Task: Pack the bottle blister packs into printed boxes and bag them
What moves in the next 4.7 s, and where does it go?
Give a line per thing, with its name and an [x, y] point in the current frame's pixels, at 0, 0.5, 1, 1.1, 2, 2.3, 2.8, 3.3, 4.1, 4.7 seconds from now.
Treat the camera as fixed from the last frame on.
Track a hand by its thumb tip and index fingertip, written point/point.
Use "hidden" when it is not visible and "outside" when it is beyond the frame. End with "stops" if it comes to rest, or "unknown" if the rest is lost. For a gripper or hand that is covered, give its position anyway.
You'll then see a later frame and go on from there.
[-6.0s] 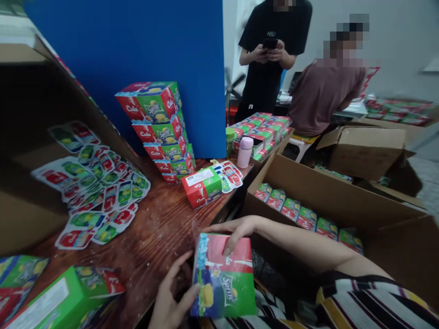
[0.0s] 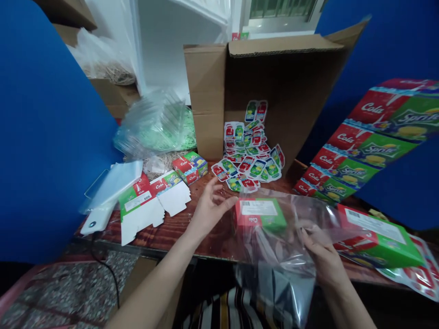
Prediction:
clear plastic bag: [281, 251] [287, 268] [278, 296] [283, 297] [272, 302] [272, 307] [267, 304] [275, 211] [260, 199] [263, 207]
left hand: [234, 197]/[220, 178] [248, 223]/[243, 220] [242, 226]/[241, 229] [243, 228]/[242, 233] [220, 258]/[230, 265] [246, 247]/[255, 260] [235, 298]/[228, 284] [238, 217]/[232, 220] [234, 197]/[230, 206] [229, 216]/[231, 216]
right hand: [300, 232]/[295, 228] [305, 230]/[301, 227] [314, 266]/[290, 250] [268, 266]/[261, 233] [253, 275]/[264, 286] [244, 284]/[252, 290] [290, 312]/[290, 308] [292, 219]/[288, 220] [274, 193]/[272, 201] [289, 232]/[290, 221]

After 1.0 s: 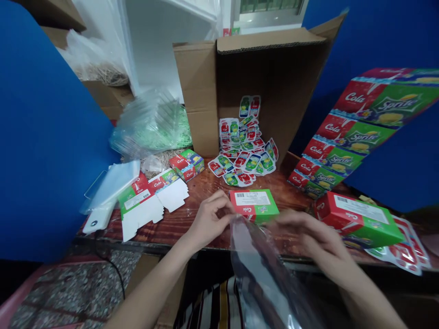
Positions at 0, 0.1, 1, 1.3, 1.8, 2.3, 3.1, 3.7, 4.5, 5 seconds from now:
clear plastic bag: [268, 272] [272, 273] [264, 279] [263, 284] [261, 284] [267, 199] [254, 190] [256, 197] [256, 199] [254, 201]
left hand: [235, 214]/[234, 217] [236, 216]/[236, 220] [216, 245]/[226, 250] [240, 233]/[249, 245] [232, 280]/[225, 269] [232, 207]/[227, 210] [229, 190]/[226, 198] [225, 207]/[227, 207] [252, 231]/[232, 193] [248, 223]/[228, 191]
right hand: [297, 243]/[277, 231] [259, 247]/[252, 219] [245, 256]/[256, 266] [238, 265]/[246, 271] [282, 289]/[282, 287] [282, 205]/[279, 207] [267, 184]/[266, 191] [282, 219]/[282, 209] [295, 204]/[278, 186] [265, 221]/[265, 193]

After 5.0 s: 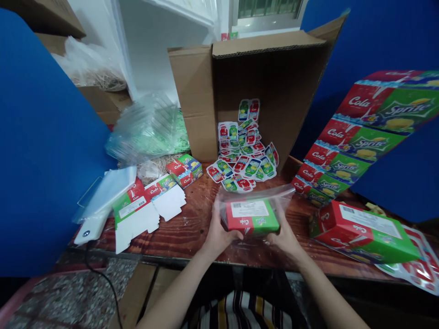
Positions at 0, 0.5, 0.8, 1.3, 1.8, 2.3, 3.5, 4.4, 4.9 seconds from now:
red and green Cola/Sprite box: [251, 218] [250, 217] [249, 218] [245, 211] [244, 224] [247, 245] stops
clear plastic bag: [252, 211] [251, 213] [249, 221] [249, 229] [244, 239] [250, 269] [252, 275] [251, 269] [248, 258]
left hand: [245, 237]/[225, 200] [238, 242]/[219, 196] [243, 239]/[230, 206] [238, 210]/[231, 204] [229, 229]/[231, 229] [229, 272]/[221, 263] outside/[221, 318] [232, 301]/[226, 302] [230, 294]/[223, 295]
right hand: [265, 235]/[265, 202] [264, 232]/[265, 202] [253, 235]/[249, 219] [258, 214]/[253, 206] [270, 250]/[266, 229] [288, 295]/[285, 276] outside [316, 307]/[309, 308] [277, 295]/[274, 301]

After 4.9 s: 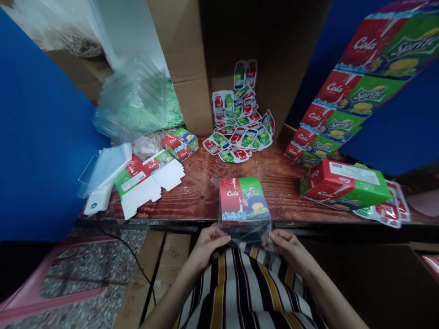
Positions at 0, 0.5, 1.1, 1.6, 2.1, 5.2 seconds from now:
red and green Cola/Sprite box: [244, 201] [244, 201] [248, 202] [241, 186] [240, 184] outside
clear plastic bag: [244, 213] [244, 209] [248, 208] [241, 189] [240, 186] outside
left hand: [229, 239]/[224, 242] [230, 240]/[223, 243] [225, 225]/[224, 228] [217, 196]/[214, 202] [222, 191]/[218, 183] [262, 221]/[256, 217]
right hand: [269, 236]/[266, 242] [269, 235]/[270, 241] [283, 219]/[282, 223] [269, 192]/[267, 196] [266, 182]/[267, 186] outside

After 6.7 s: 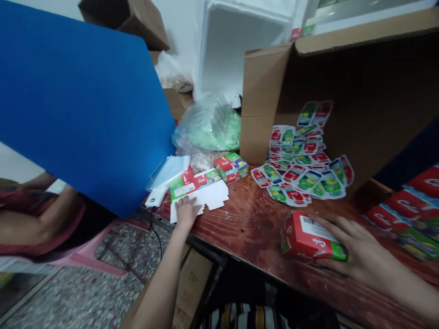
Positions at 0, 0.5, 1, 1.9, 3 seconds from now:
red and green Cola/Sprite box: [313, 239] [315, 240] [319, 236] [328, 242] [328, 242]
clear plastic bag: hidden hidden [173, 168] [329, 273] [258, 281]
left hand: [200, 205]/[196, 198] [179, 183]/[173, 178] [179, 167]/[180, 167] [284, 238]/[279, 226] [289, 245]/[289, 249]
right hand: [321, 255]/[313, 218] [328, 258]/[316, 233] [332, 281]/[317, 257] [377, 269]/[361, 252] [308, 299]/[292, 262]

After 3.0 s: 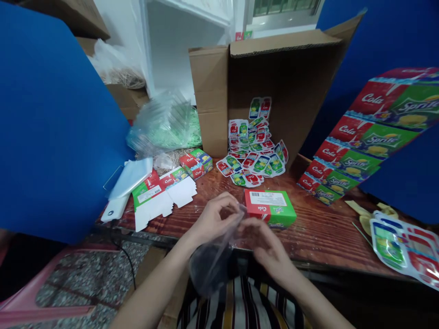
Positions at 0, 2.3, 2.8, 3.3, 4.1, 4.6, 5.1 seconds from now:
clear plastic bag: [216, 251] hidden hidden [252, 228] [252, 233] [252, 223] [253, 226]
stack of flat clear plastic bags: [130, 177] [137, 160] [188, 149] [188, 156] stops
left hand: [239, 215]/[239, 219] [129, 172]/[130, 167] [185, 157]/[187, 152] [188, 168]/[188, 156] [229, 221]/[214, 210] [239, 220]/[235, 205] [234, 202]/[236, 202]

